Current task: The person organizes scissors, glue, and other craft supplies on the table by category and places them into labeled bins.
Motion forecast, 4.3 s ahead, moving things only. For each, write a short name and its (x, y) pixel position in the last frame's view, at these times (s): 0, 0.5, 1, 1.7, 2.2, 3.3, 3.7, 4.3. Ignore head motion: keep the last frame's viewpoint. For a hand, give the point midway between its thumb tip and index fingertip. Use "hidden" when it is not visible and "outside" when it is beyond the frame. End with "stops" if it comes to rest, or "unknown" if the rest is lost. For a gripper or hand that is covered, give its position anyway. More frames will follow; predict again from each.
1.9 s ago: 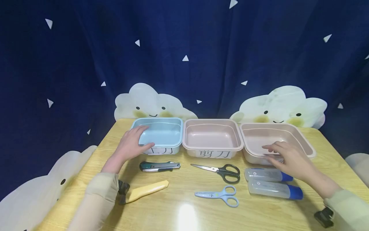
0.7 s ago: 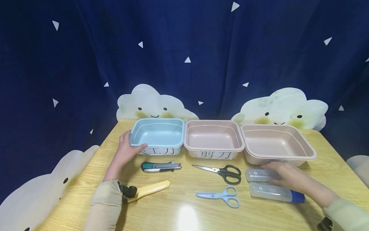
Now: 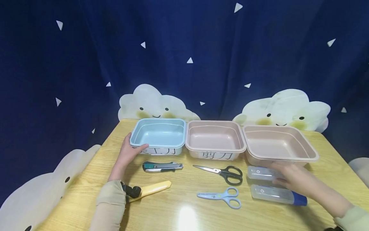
clear glue bottle with blue cap: (270, 175) (260, 165) (241, 156) (214, 143) (198, 137) (168, 135) (161, 137) (158, 140)
right hand: (269, 174) (262, 165) (242, 155) (215, 142) (196, 136) (169, 134) (162, 135) (159, 139)

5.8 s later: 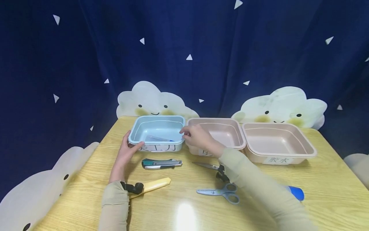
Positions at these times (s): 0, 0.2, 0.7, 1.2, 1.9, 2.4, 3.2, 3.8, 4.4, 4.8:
clear glue bottle with blue cap: (290, 191) (290, 191) (290, 191) (290, 191) (290, 191) (276, 191) (274, 188) (265, 180) (243, 163) (230, 154)
right hand: (184, 135) (193, 137) (218, 147) (240, 164) (266, 188) (273, 195) (272, 189) (264, 178) (244, 160) (232, 152)

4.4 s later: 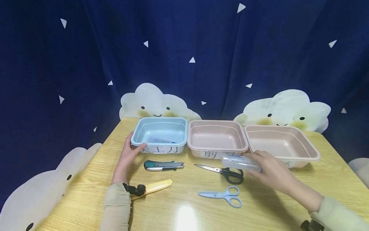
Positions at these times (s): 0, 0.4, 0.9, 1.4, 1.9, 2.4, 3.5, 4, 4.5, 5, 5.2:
clear glue bottle with blue cap: (246, 164) (232, 156) (217, 151) (203, 146) (189, 141) (180, 136) (170, 133) (168, 135) (168, 136) (165, 133) (168, 133)
right hand: (246, 163) (235, 155) (219, 149) (206, 145) (193, 140) (184, 134) (171, 132) (170, 134) (171, 133) (171, 136) (173, 138)

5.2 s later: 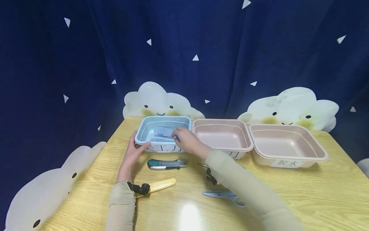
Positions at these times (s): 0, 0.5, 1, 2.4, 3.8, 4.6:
green and silver utility knife: (167, 164) (167, 164) (167, 164) (174, 168) (212, 143) (222, 138)
right hand: (175, 138) (176, 155) (174, 167) (182, 168) (222, 142) (230, 137)

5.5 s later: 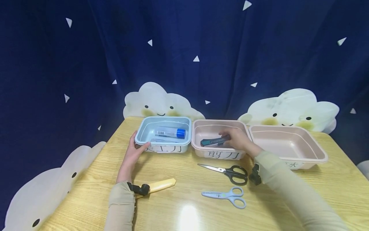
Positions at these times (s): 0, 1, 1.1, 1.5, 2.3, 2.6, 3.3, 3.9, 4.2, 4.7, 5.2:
yellow utility knife: (154, 187) (154, 187) (154, 187) (154, 187) (153, 187) (154, 186) (169, 173) (183, 159) (192, 151) (208, 137) (214, 137)
right hand: (223, 139) (217, 136) (212, 138) (189, 155) (164, 185) (163, 184) (179, 173) (194, 160) (204, 153) (219, 140) (224, 138)

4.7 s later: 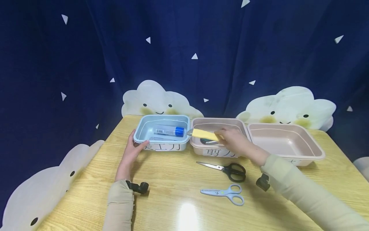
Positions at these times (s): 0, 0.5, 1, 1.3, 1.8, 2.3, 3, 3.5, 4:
yellow utility knife: (206, 135) (212, 134) (214, 140) (216, 142) (224, 145) stops
right hand: (218, 137) (222, 136) (225, 138) (226, 138) (230, 135) (246, 139) (261, 152) (247, 162) (234, 169)

